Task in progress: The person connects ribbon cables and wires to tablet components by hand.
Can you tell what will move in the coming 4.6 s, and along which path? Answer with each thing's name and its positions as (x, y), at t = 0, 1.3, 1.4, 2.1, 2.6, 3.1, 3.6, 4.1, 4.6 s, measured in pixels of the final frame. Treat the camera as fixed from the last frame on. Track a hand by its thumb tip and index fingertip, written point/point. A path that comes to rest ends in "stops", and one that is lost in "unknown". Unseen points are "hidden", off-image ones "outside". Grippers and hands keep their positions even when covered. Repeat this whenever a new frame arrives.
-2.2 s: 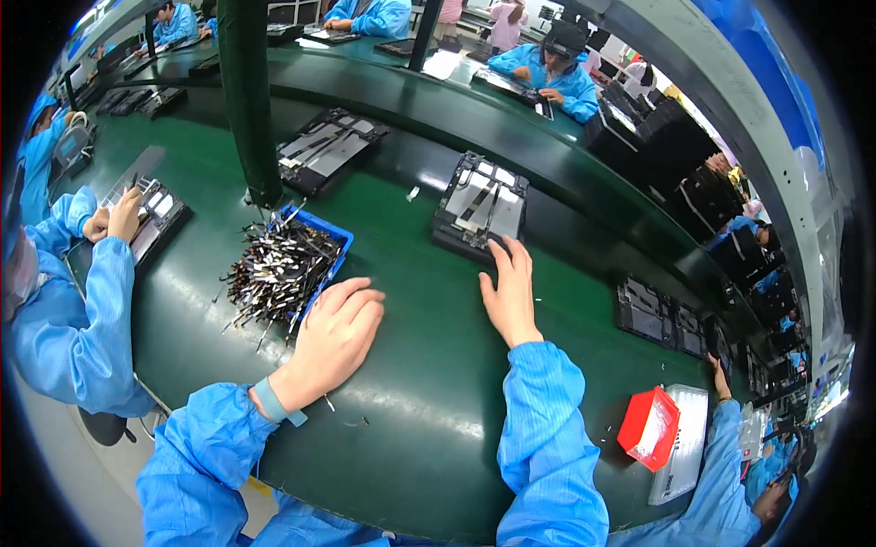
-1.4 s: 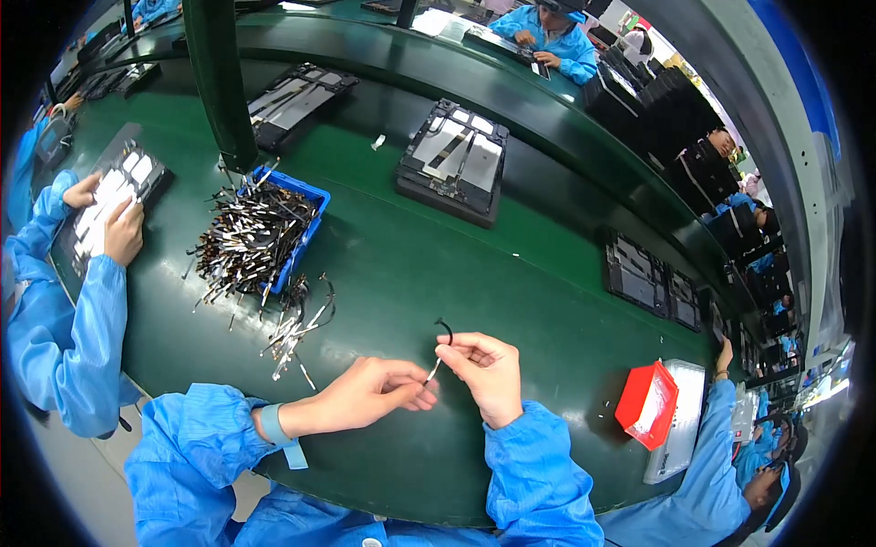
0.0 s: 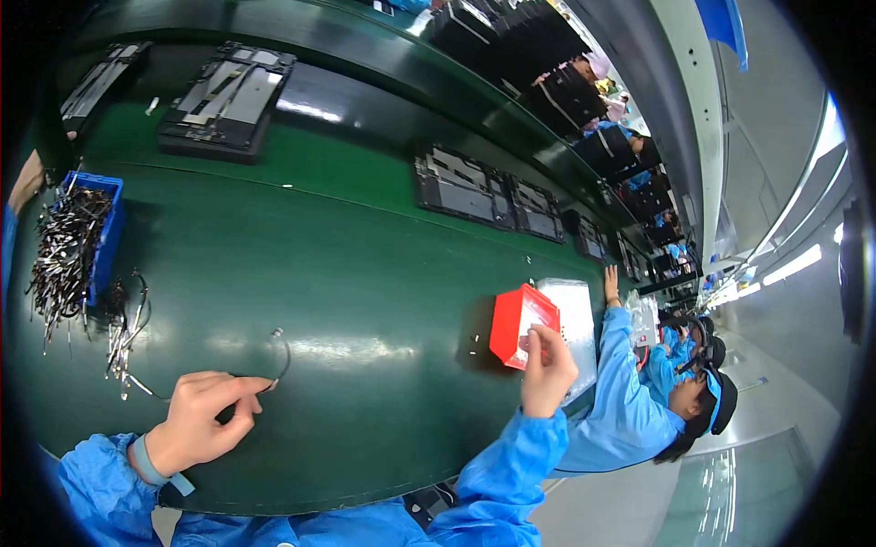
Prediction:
thin black ribbon cable: (285, 361) (299, 366) (302, 365) (305, 360) (297, 365) (319, 363) (324, 364) (336, 363) (404, 335)
left hand: (244, 402)/(266, 388) (269, 403)/(284, 400) (269, 401)/(285, 399) (279, 391)/(288, 394) (281, 394)/(286, 400) (313, 393)/(315, 394) (321, 393)/(324, 395) (322, 388)/(328, 391) (385, 360)/(392, 359)
right hand: (535, 336)/(533, 330) (544, 336)/(550, 330) (547, 332)/(553, 326) (535, 276)/(527, 256) (553, 310)/(554, 304) (574, 303)/(571, 287) (536, 302)/(540, 286) (538, 309)/(536, 290) (561, 338)/(565, 326)

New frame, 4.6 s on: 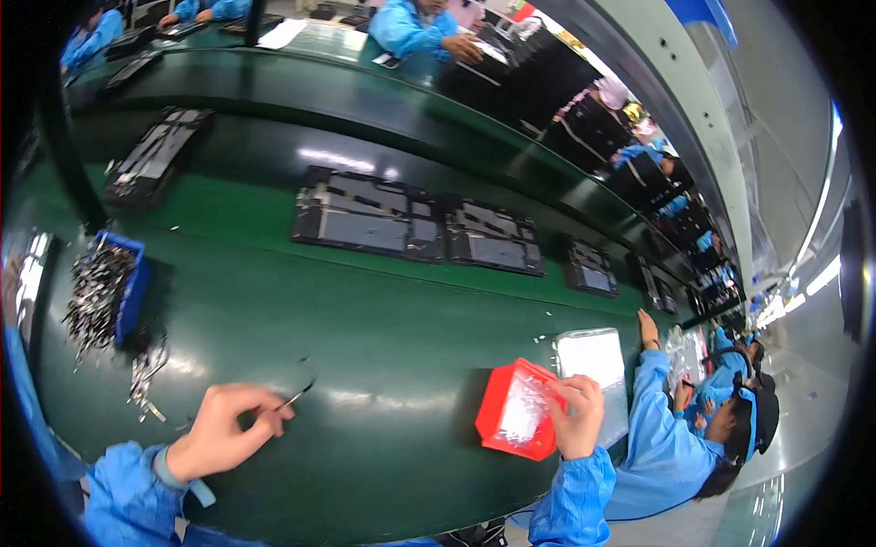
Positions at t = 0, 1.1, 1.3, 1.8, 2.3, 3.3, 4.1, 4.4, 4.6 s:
open black tablet assembly: (367, 215) (352, 206) (376, 247) (319, 368) stops
thin black ribbon cable: (301, 391) hidden hidden hidden (283, 388) (294, 357) stops
left hand: (273, 414)/(284, 414) (308, 206)/(313, 215) (369, 276)/(378, 290) (316, 499)/(329, 501) (263, 445)/(275, 442) (250, 403)/(263, 385) (280, 409)/(280, 399) (288, 408)/(287, 404) (288, 408)/(287, 404)
right hand: (553, 404)/(556, 389) (411, 214)/(428, 201) (455, 214)/(454, 208) (374, 340)/(357, 310) (303, 390)/(292, 368) (295, 374)/(308, 327) (305, 344)/(301, 331) (306, 343)/(304, 331) (307, 337)/(307, 322)

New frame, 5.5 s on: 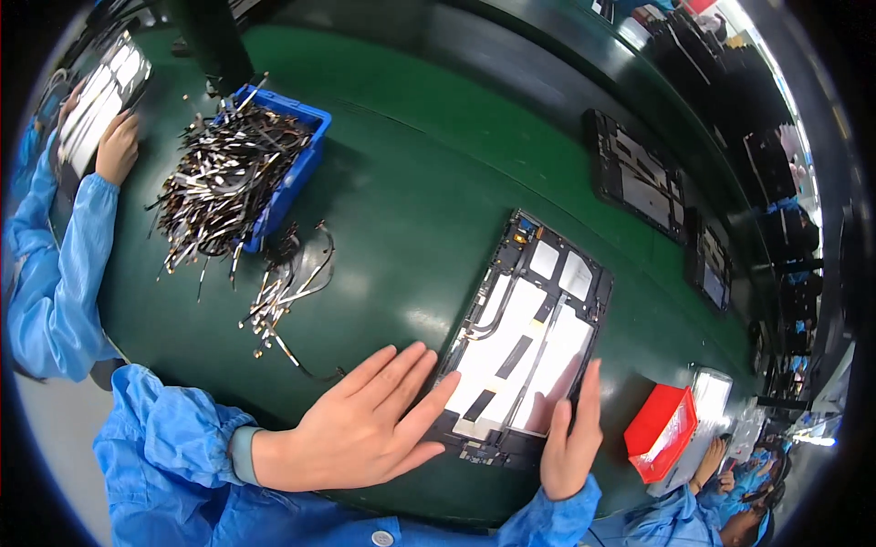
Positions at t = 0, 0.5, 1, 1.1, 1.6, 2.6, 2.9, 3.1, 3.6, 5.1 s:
open black tablet assembly: (520, 342) (454, 240) (405, 30) stops
open black tablet assembly: (639, 178) (639, 178) (639, 178) (639, 178) (639, 178) (639, 178) (639, 178) (639, 178) (639, 178) (523, 226)
thin black ribbon cable: (498, 312) (448, 179) hidden hidden hidden hidden hidden hidden hidden hidden
thin black ribbon cable: hidden hidden hidden hidden (445, 384) (493, 389) (468, 389) (477, 401) (493, 354) hidden
left hand: (430, 440)/(446, 379) (345, 337)/(351, 299) (358, 376)/(367, 343) (370, 390)/(373, 367) (469, 374)/(463, 362) (458, 407)/(487, 389) (457, 414)/(473, 401) (463, 425)/(479, 410) (465, 379)/(478, 375) (599, 416)/(598, 417)
right hand: (559, 402)/(591, 361) (545, 272)/(579, 223) (511, 224)/(499, 201) (498, 320)/(477, 307) (455, 381)/(454, 356) (494, 404)/(505, 385) (473, 411)/(479, 394) (492, 416)/(499, 401) (676, 440)/(687, 435) (621, 165)/(614, 153)

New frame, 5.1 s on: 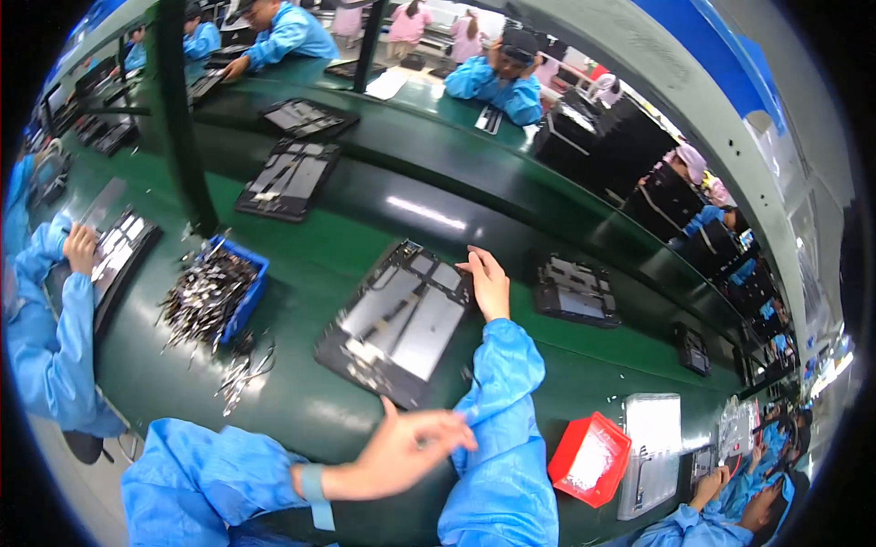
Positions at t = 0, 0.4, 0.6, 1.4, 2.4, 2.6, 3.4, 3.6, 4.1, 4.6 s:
open black tablet assembly: (400, 321) (378, 440) stops
thin black ribbon cable: hidden outside (343, 494) (341, 442) (339, 447) (342, 447) (349, 437) stops
left hand: (458, 435)/(467, 441) outside (336, 524)/(346, 521) (300, 479)/(308, 464) (320, 489)/(327, 473) (338, 493)/(340, 478) (357, 497)/(340, 470) (359, 497)/(337, 471) (362, 499)/(335, 473) (362, 504)/(338, 473)
right hand: (471, 256)/(470, 248) (434, 366)/(422, 334) (395, 491)/(351, 463) (355, 445)/(353, 431) (346, 448)/(343, 434) (351, 446)/(347, 433) (359, 435)/(357, 422) (359, 419)/(360, 407) (359, 412)/(358, 404) (366, 450)/(355, 418)

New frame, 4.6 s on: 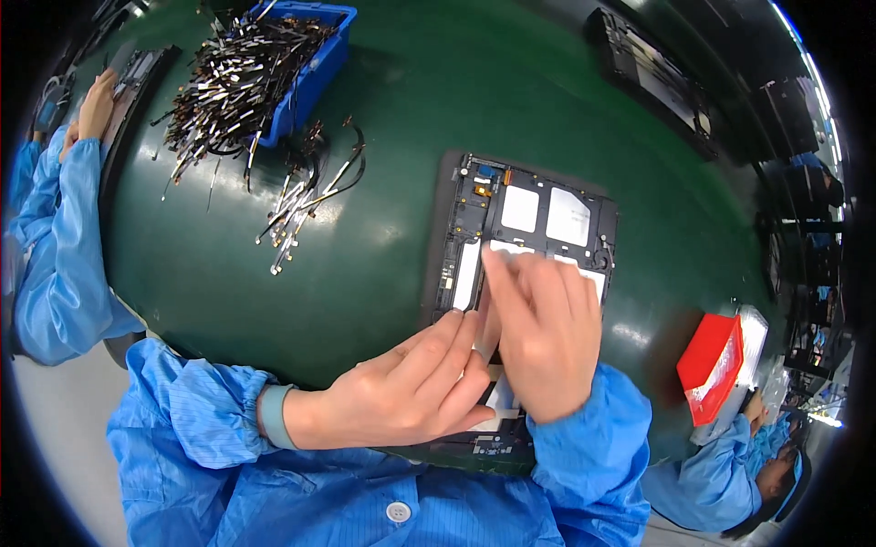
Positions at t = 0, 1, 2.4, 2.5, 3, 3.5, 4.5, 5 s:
open black tablet assembly: (520, 304) (491, 23) outside stops
open black tablet assembly: (657, 79) (657, 79) (657, 79) (657, 79) (657, 79) (657, 79) (657, 79) (577, 58)
thin black ribbon cable: hidden hidden (570, 291) (568, 306) (571, 304) (559, 358) hidden hidden
left hand: (486, 400)/(457, 351) (379, 174)/(382, 135) (517, 324)/(545, 305) (524, 336)/(556, 312) (535, 354)/(553, 342) (540, 372)/(554, 354) outside (623, 47)/(627, 64)
right hand: (500, 312)/(495, 261) (545, 20)/(557, 1) (560, 311)/(587, 273) (559, 329)/(578, 300) (579, 350)/(590, 330) (587, 360)/(596, 350) (659, 105)/(670, 101) (663, 90)/(645, 90)

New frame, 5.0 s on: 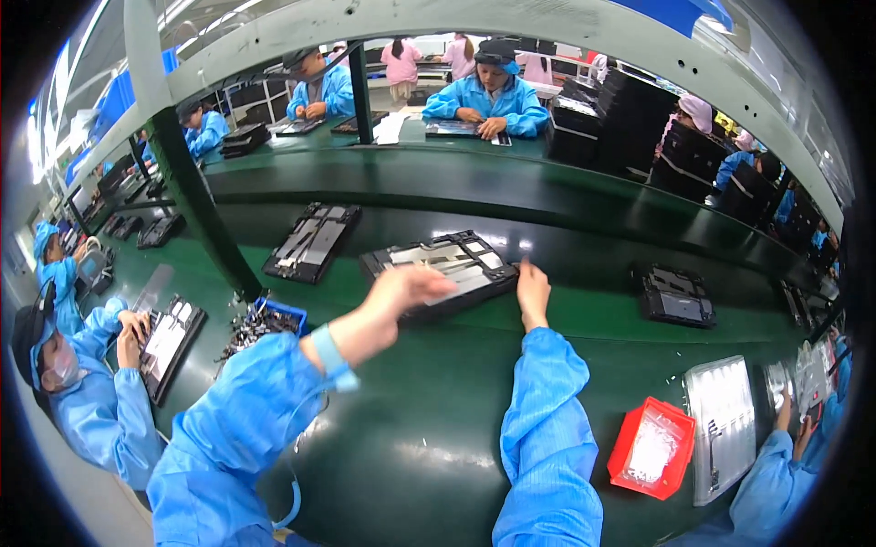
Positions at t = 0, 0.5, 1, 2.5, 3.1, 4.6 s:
open black tablet assembly: (445, 273) (431, 429) (412, 464) (439, 251) (407, 251) (407, 251)
open black tablet assembly: (675, 295) (675, 295) (675, 295) (675, 295) (646, 289) (419, 440)
thin black ribbon cable: hidden (482, 509) (396, 534) hidden hidden (511, 455)
left hand: (424, 274)/(438, 280) (472, 541)/outside (385, 546)/outside (482, 258)/(474, 235) (582, 277)/(560, 241) (367, 487)/(348, 452)
right hand: (516, 258)/(510, 264) (478, 342)/(483, 342) (430, 537)/(388, 519) (490, 543)/(486, 535) (514, 531)/(515, 530) (512, 461)/(502, 461)

